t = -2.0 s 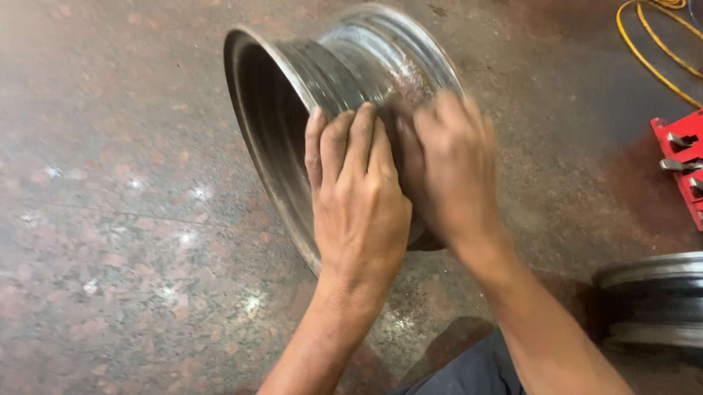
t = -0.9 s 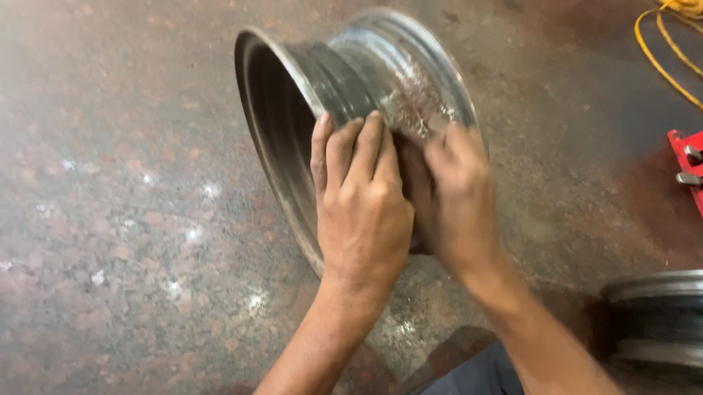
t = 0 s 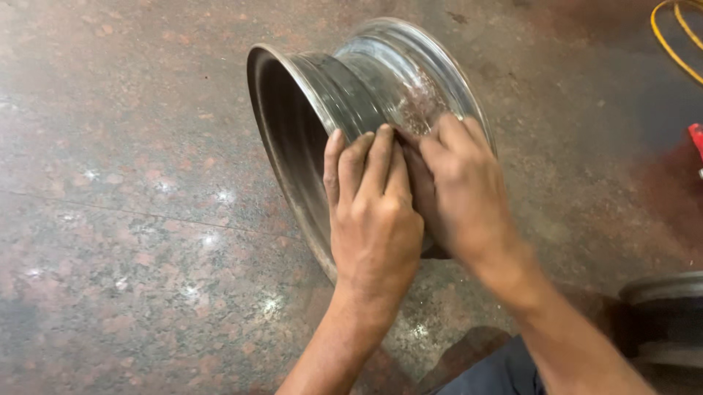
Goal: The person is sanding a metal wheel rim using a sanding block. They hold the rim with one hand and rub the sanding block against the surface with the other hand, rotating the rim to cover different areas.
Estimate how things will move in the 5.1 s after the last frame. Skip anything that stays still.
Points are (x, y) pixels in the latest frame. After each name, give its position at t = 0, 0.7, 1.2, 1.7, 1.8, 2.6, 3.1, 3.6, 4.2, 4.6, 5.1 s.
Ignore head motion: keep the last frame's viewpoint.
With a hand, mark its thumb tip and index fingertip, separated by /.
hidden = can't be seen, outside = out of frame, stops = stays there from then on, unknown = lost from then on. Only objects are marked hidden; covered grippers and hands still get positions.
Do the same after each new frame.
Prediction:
rusty steel wheel rim: (371, 148) (370, 151) (377, 161) (372, 153) (376, 151) (371, 153) (376, 159) (370, 145) (369, 133) (370, 133) (381, 209)
folded maroon sandpaper pad: (410, 144) (396, 91) (403, 111) (399, 118) (415, 143) (386, 87) (408, 119) (403, 129) (398, 134) (410, 138) (393, 180)
left hand: (395, 177)/(395, 139) (392, 182)/(395, 141) (406, 233)/(409, 193) (396, 221)/(401, 179) (397, 207)/(401, 167) (388, 189)/(384, 139) (378, 172)/(377, 125) (371, 178)/(374, 134) (363, 188)/(375, 144) (380, 202)/(362, 143) (331, 224)/(328, 169)
right hand: (406, 142)/(408, 129) (398, 105)/(405, 98) (399, 138)/(410, 111) (406, 156)/(416, 126) (415, 178)/(424, 144) (401, 108)/(403, 90) (421, 164)/(420, 133) (405, 165)/(415, 132) (402, 169)/(411, 128) (415, 195)/(416, 139) (403, 219)/(391, 154)

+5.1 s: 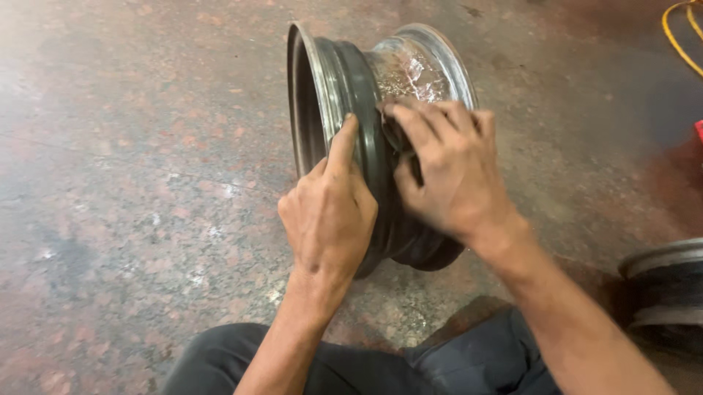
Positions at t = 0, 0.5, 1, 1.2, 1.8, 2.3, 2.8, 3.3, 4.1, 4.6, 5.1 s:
rusty steel wheel rim: (384, 149) (385, 144) (381, 127) (385, 128) (389, 131) (377, 131) (376, 132) (367, 130) (367, 120) (378, 142) (378, 138)
folded maroon sandpaper pad: (394, 127) (418, 149) (407, 138) (388, 81) (402, 119) (369, 61) (381, 92) (382, 102) (370, 53) (377, 82) (382, 86)
left hand: (345, 161)/(344, 116) (345, 132)/(342, 93) (340, 120)/(337, 82) (337, 122)/(336, 87) (339, 134)/(342, 94) (330, 136)/(334, 97) (327, 140)/(334, 98) (329, 138)/(329, 94) (327, 160)/(327, 105) (344, 128)/(335, 76) (331, 116)/(321, 55)
right hand: (402, 161)/(393, 105) (422, 167)/(422, 135) (407, 162)/(408, 129) (396, 106)/(400, 77) (393, 152)/(390, 120) (374, 91)/(385, 63) (387, 136)/(381, 92) (368, 146)/(385, 99) (361, 86)/(381, 57) (379, 120)/(383, 88) (381, 126)/(384, 90)

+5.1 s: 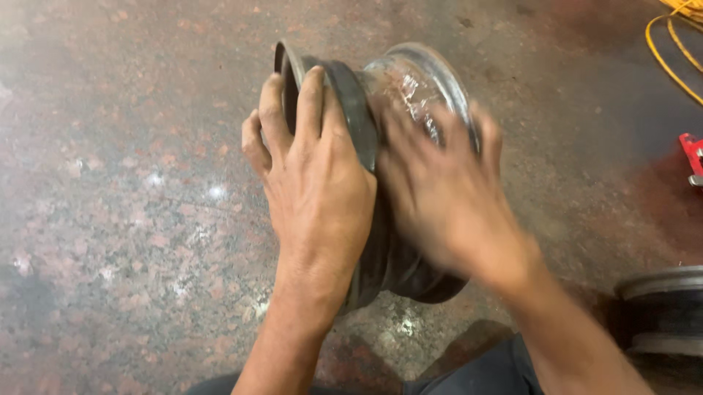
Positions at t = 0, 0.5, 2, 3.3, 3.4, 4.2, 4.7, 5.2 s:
folded maroon sandpaper pad: (384, 115) (386, 96) (390, 121) (384, 101) (388, 128) (371, 84) (389, 125) (367, 85)
left hand: (327, 149)/(315, 81) (328, 142)/(321, 92) (333, 138)/(332, 97) (322, 129)/(329, 98) (323, 125)/(328, 93) (319, 135)/(326, 81) (328, 133)/(330, 76) (316, 140)/(303, 63)
right hand: (384, 162)/(386, 118) (370, 116)/(381, 91) (374, 150)/(388, 96) (366, 134)/(383, 90) (377, 168)/(391, 113) (363, 119)/(374, 89) (368, 154)/(383, 103) (359, 112)/(373, 92)

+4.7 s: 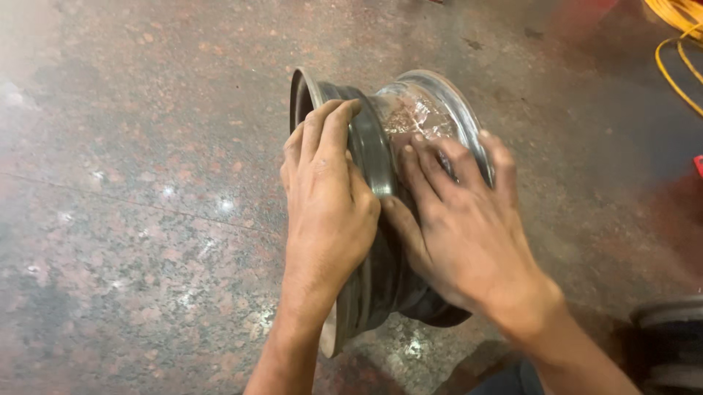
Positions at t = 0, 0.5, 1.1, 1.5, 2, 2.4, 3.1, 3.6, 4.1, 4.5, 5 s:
rusty steel wheel rim: (393, 202) (392, 203) (390, 202) (386, 196) (382, 192) (382, 194) (383, 191) (390, 197) (388, 196) (379, 195) (378, 197)
folded maroon sandpaper pad: (406, 151) (385, 111) (386, 101) (382, 104) (402, 134) (401, 134) (400, 115) (376, 103) (389, 94) (418, 184) (461, 139)
left hand: (347, 159)/(351, 104) (335, 165)/(325, 92) (338, 166)/(317, 91) (338, 162)/(327, 94) (336, 166)/(330, 94) (338, 161)/(335, 94) (341, 176)/(311, 95) (339, 164)/(315, 95) (342, 167)/(321, 96) (346, 163)/(321, 94) (341, 165)/(320, 94)
right hand: (386, 180)/(401, 128) (377, 138)/(390, 116) (371, 149)/(388, 105) (375, 152)/(380, 113) (383, 183)/(396, 134) (389, 187)/(399, 136) (385, 178)/(395, 137) (366, 123)/(377, 95) (389, 103)/(368, 77) (409, 218)/(401, 167) (460, 166)/(471, 116)

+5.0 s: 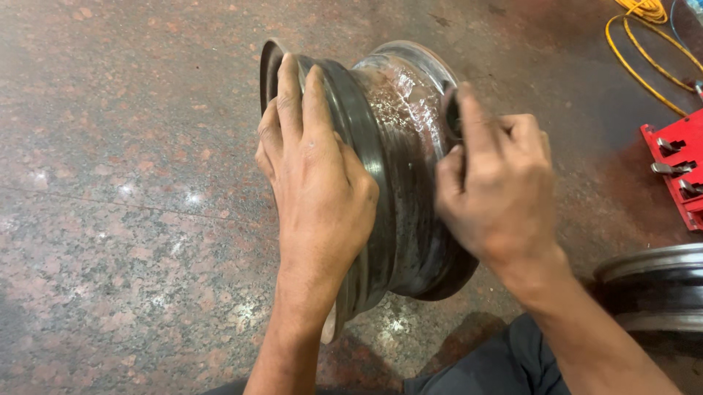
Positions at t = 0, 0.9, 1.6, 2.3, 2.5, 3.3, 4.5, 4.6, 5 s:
rusty steel wheel rim: (373, 180) (376, 169) (378, 152) (380, 164) (376, 165) (380, 175) (382, 175) (375, 170) (375, 172)
folded maroon sandpaper pad: (454, 116) (429, 104) (438, 124) (438, 110) (423, 100) (448, 127) (441, 109) (444, 117) (434, 105)
left hand: (332, 148)/(306, 71) (326, 149)/(302, 70) (338, 151)/(295, 78) (325, 147)/(298, 75) (323, 131)/(302, 72) (311, 132)/(294, 71) (316, 131)/(301, 69) (315, 131)/(299, 66) (306, 141)/(286, 72)
right hand: (453, 144)/(463, 92) (434, 133)/(439, 106) (419, 145)/(434, 116) (430, 128)/(435, 107) (427, 134)/(434, 107) (437, 130)/(434, 115) (434, 129)/(437, 117) (435, 127)/(437, 114) (421, 114)/(424, 106)

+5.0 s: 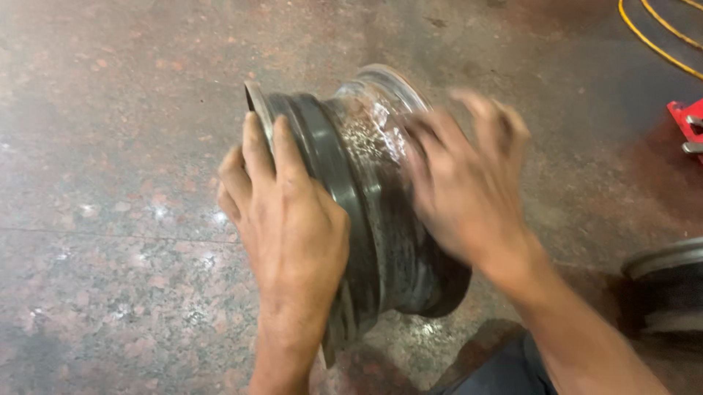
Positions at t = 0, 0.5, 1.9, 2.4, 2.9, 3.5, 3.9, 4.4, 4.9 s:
rusty steel wheel rim: (360, 205) (358, 209) (351, 198) (337, 196) (343, 201) (346, 198) (352, 198) (350, 192) (348, 198)
folded maroon sandpaper pad: (412, 134) (399, 128) (467, 164) (396, 145) (426, 180) (390, 118) (399, 122) (433, 180) (410, 134)
left hand: (292, 183)/(266, 123) (296, 183)/(270, 125) (296, 176)/(271, 122) (309, 181)/(267, 125) (315, 188)/(273, 125) (323, 189)/(276, 128) (321, 181)/(276, 126) (317, 186)/(273, 126) (317, 188)/(271, 132)
right hand: (399, 145)/(404, 134) (398, 149)/(402, 131) (454, 181)/(464, 163) (386, 147)/(407, 151) (404, 173)/(434, 179) (395, 133)/(414, 126) (405, 140)/(422, 130) (415, 177)/(445, 172) (396, 143)/(426, 142)

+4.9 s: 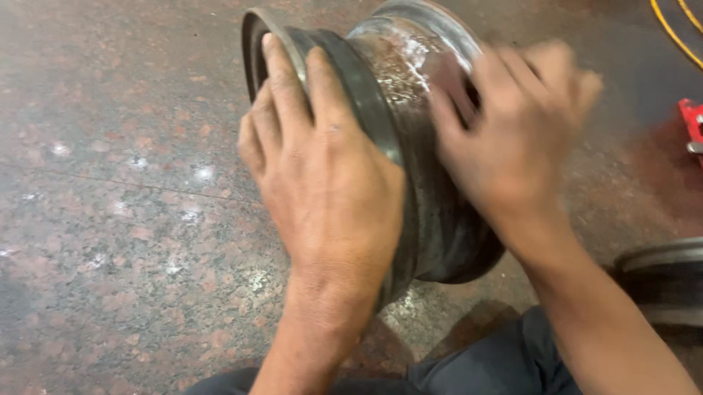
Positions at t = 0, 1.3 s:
folded maroon sandpaper pad: (453, 86) (458, 134)
right hand: (434, 95)/(470, 97) (439, 128)/(472, 134)

